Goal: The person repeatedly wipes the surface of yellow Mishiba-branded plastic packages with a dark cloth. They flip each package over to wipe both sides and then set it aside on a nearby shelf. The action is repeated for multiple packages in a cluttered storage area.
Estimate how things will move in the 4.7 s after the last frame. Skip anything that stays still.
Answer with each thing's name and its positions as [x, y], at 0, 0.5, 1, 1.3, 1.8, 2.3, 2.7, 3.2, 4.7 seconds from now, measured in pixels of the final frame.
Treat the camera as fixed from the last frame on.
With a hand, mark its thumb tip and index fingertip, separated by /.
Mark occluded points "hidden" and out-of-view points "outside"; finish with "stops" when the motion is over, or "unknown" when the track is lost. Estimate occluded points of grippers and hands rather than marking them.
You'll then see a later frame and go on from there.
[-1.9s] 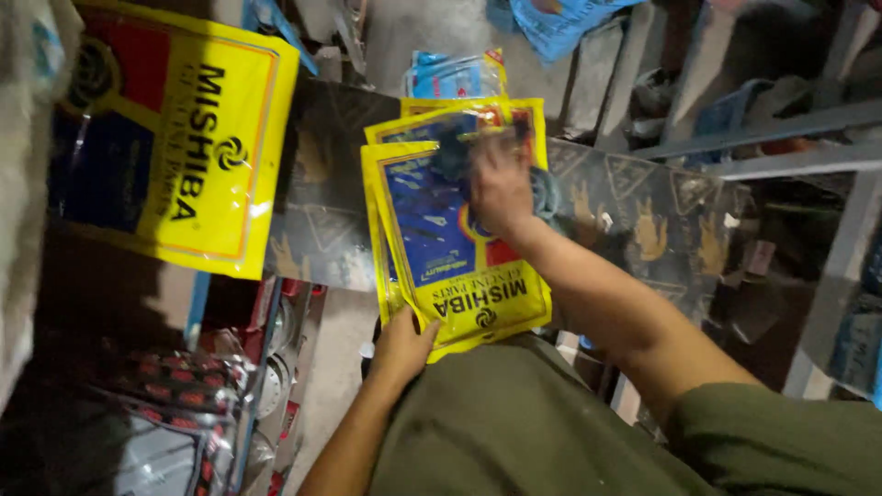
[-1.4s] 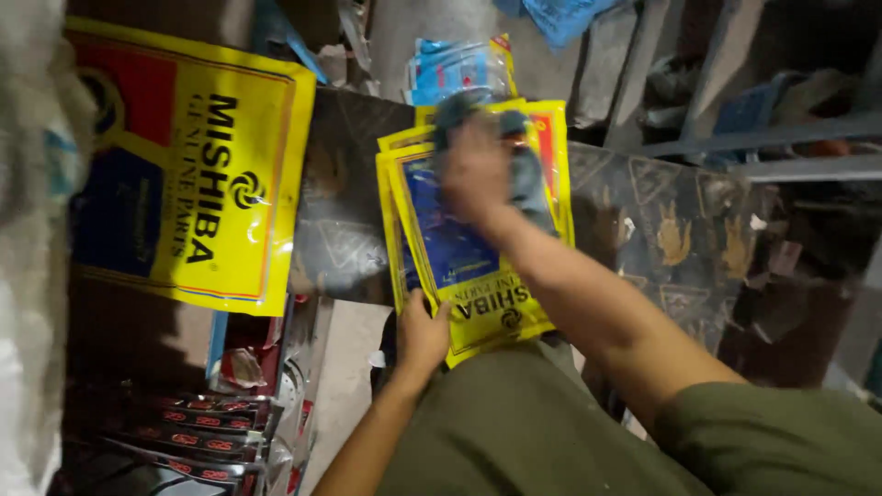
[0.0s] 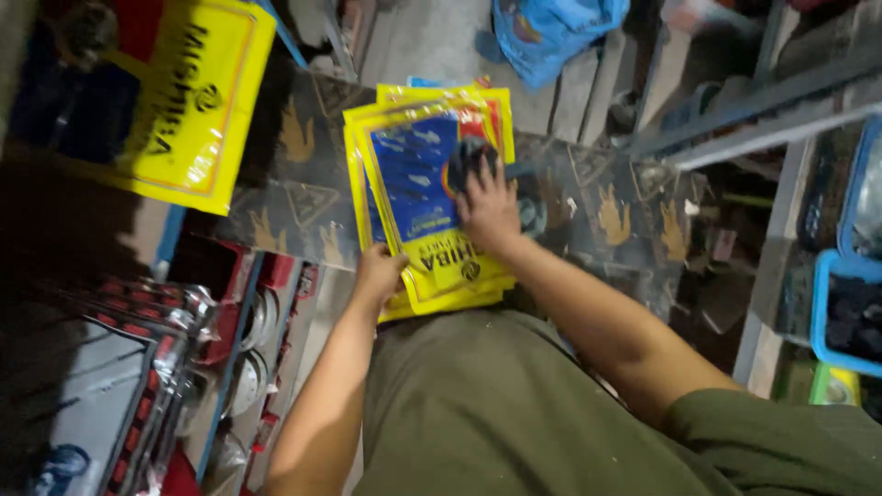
dark grey cloth: [493, 182] [478, 160] [480, 178] [457, 204] [454, 153] [465, 145] [453, 159] [472, 201] [494, 169]
left hand: [404, 259]/[397, 255] [411, 255]/[404, 252] [410, 255]/[402, 253] [405, 254]/[397, 254] [407, 258]/[401, 259] [409, 259]/[402, 263] [398, 249]/[372, 189] [384, 222]/[385, 158] [412, 246]/[386, 187]
right hand: [459, 197]/[468, 170] [448, 185]/[449, 153] [444, 198]/[450, 167] [416, 240]/[394, 211] [426, 175]/[421, 150] [429, 155]/[430, 128] [416, 174]/[407, 149] [447, 224]/[438, 192] [456, 173]/[467, 144]

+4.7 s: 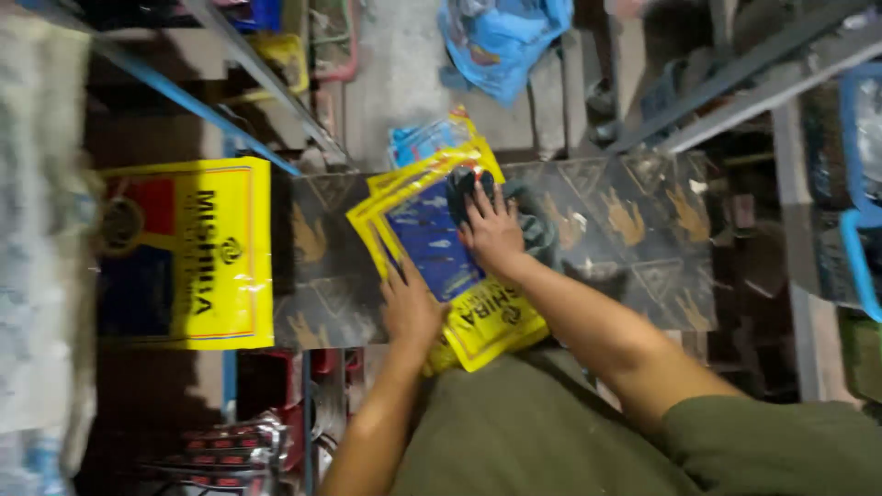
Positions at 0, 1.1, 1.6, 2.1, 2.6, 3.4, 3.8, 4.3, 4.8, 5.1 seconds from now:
dark grey cloth: [499, 209] [465, 250] [487, 261] [465, 211] [504, 296] [482, 271] [406, 223] [530, 300] [513, 311] [532, 320]
yellow Mishiba package: [452, 256] [461, 259] [461, 262] [462, 263] [461, 246] [470, 241] [478, 245] [475, 246] [444, 275] [460, 280]
left hand: [446, 309]/[403, 261] [437, 305]/[422, 298] [444, 302]/[429, 296] [439, 301]/[424, 299] [460, 284]/[448, 273] [472, 292]/[415, 281] [490, 300]/[420, 281] [458, 291]/[427, 276] [456, 302]/[434, 291] [537, 291]/[467, 274]
right hand: [463, 225]/[465, 195] [440, 291]/[418, 270] [465, 307]/[439, 289] [419, 234]/[403, 219] [502, 349]/[475, 291] [469, 303]/[461, 302] [378, 271]/[378, 255] [531, 327]/[517, 312] [519, 298]/[492, 278] [501, 271]/[482, 260]

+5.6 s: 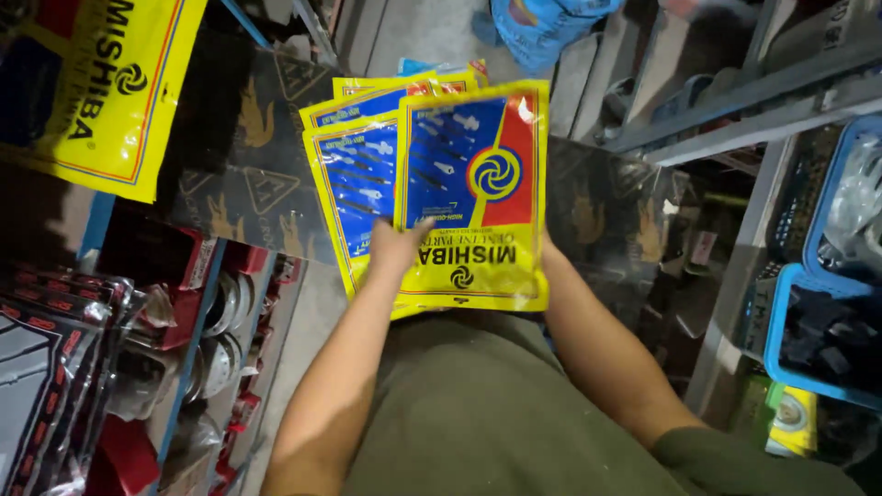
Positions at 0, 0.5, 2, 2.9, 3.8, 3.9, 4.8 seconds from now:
dark grey cloth: [464, 194] [494, 156] [494, 156] [371, 180] [424, 60] [429, 57] [426, 220]
yellow Mishiba package: [471, 197] [361, 174] [68, 46] outside stops
yellow Mishiba package: [361, 207] [361, 207] [361, 207] [387, 178] [394, 180] [392, 181] [383, 168]
left hand: [440, 215]/[403, 217] [352, 259]/[352, 250] [93, 144]/[128, 147] [354, 183]/[323, 167] [357, 188]/[345, 173] [359, 187]/[348, 175] [335, 189]/[319, 178]
right hand: [510, 190]/[493, 194] [486, 209]/[479, 196] [161, 28]/[179, 50] [385, 203]/[385, 190] [423, 105]/[429, 93] [418, 97]/[423, 81] [402, 251]/[405, 234]

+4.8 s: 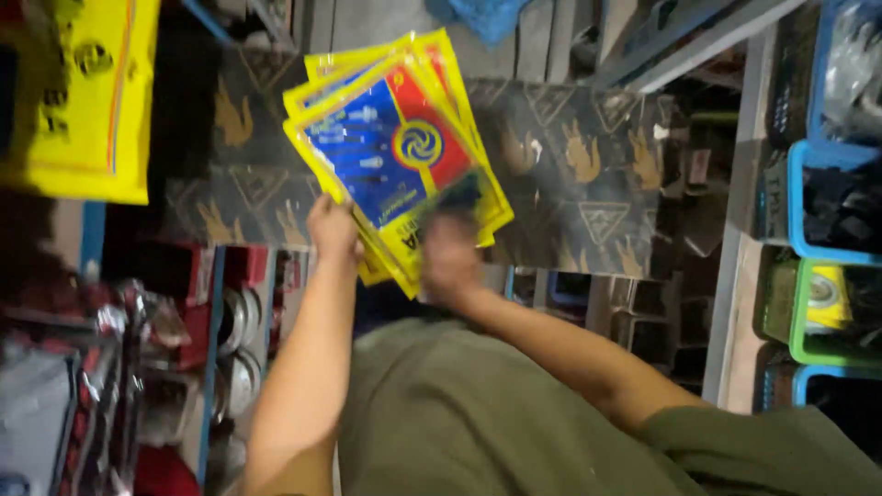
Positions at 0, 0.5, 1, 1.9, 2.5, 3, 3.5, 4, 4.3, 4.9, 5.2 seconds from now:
dark grey cloth: [452, 209] [504, 156] [370, 114] [408, 138] [372, 180] [449, 225] [488, 174] [379, 91] [341, 145] [399, 113] [389, 195]
yellow Mishiba package: [397, 168] [387, 137] [396, 161] [414, 172] [410, 169] [421, 169] [414, 100] [418, 132] [436, 145] [428, 159] [425, 154]
left hand: [352, 199]/[333, 191] [417, 194]/[387, 153] [416, 216]/[379, 210] [391, 229]/[361, 208] [381, 234]/[356, 215] [395, 223]/[370, 222] [454, 175]/[447, 145] [428, 230]/[394, 196] [426, 247]/[406, 212] [401, 228]/[374, 208] [364, 213]/[360, 210]
right hand: [429, 246]/[429, 228] [509, 184]/[520, 137] [376, 127]/[372, 108] [401, 138]/[404, 98] [390, 184]/[361, 179] [455, 215]/[463, 186] [474, 133]/[491, 115] [405, 149]/[401, 130] [365, 164]/[362, 148] [417, 144]/[405, 135] [405, 250]/[389, 226]

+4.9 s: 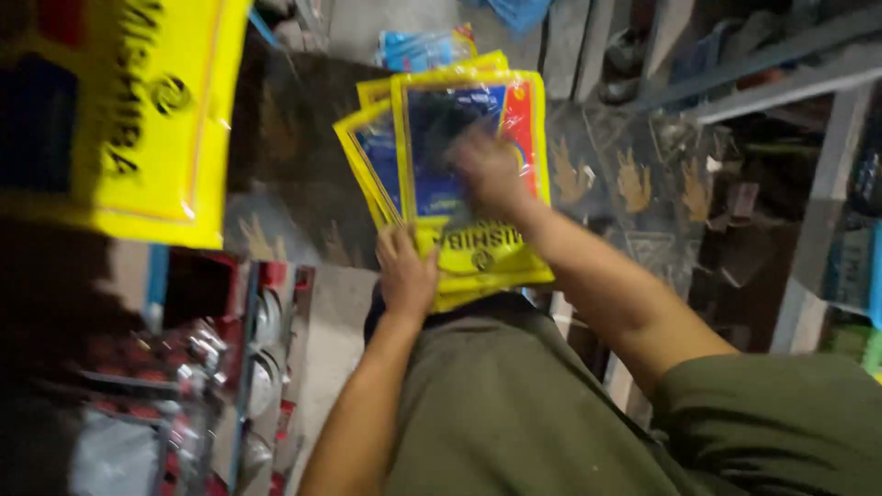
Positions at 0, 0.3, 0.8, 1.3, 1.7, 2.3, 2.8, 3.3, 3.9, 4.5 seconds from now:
dark grey cloth: [452, 138] [430, 219] [605, 287] [456, 215] [416, 80] [451, 201] [455, 245] [606, 206] [511, 167] [475, 114]
yellow Mishiba package: [471, 182] [465, 173] [575, 232] [479, 137] [484, 152] [461, 153] [464, 166] [562, 229] [463, 173] [460, 179]
left hand: [437, 250]/[410, 228] [395, 229]/[389, 224] [600, 296]/[611, 304] [475, 256]/[437, 228] [482, 253]/[448, 219] [446, 213]/[392, 189] [424, 208]/[396, 220] [543, 285]/[514, 229] [476, 257]/[439, 225] [483, 262]/[437, 222]
right hand: [459, 164]/[447, 153] [438, 272]/[425, 248] [586, 252]/[571, 211] [466, 252]/[470, 222] [405, 105]/[402, 85] [454, 253]/[447, 228] [454, 290]/[449, 236] [568, 232]/[567, 197] [466, 201]/[455, 148] [476, 140]/[473, 80]

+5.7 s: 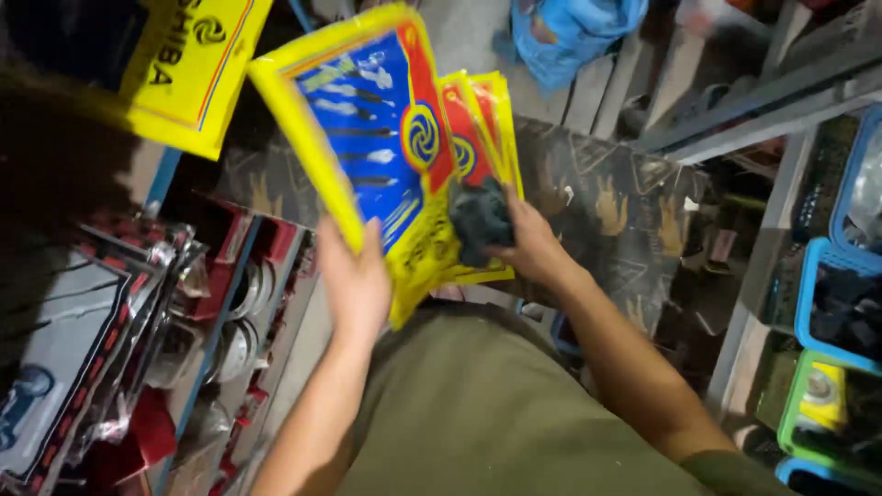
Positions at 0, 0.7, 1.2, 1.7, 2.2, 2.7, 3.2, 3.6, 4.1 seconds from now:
dark grey cloth: [480, 220] [352, 213] [352, 213] [360, 211] [333, 108] [377, 190] [385, 213] [470, 197] [398, 94]
yellow Mishiba package: [379, 158] [164, 59] [213, 54] [144, 12] stops
yellow Mishiba package: [469, 158] [469, 158] [469, 158] [422, 181] [431, 198] [421, 190] [395, 163] [408, 171] [429, 190]
left hand: [375, 225]/[353, 214] [215, 170]/[220, 162] [222, 138]/[246, 153] [359, 191]/[347, 183] [371, 213]/[365, 211] [360, 201]/[354, 204] [354, 180]/[352, 193] [421, 241]/[391, 194] [432, 252]/[391, 207]
right hand: [490, 253]/[508, 183] [286, 37]/[304, 13] [286, 4]/outside [370, 245]/[370, 205] [353, 152]/[338, 131] [396, 229]/[387, 204] [372, 247]/[348, 213] [468, 226]/[476, 191] [395, 112]/[404, 74]

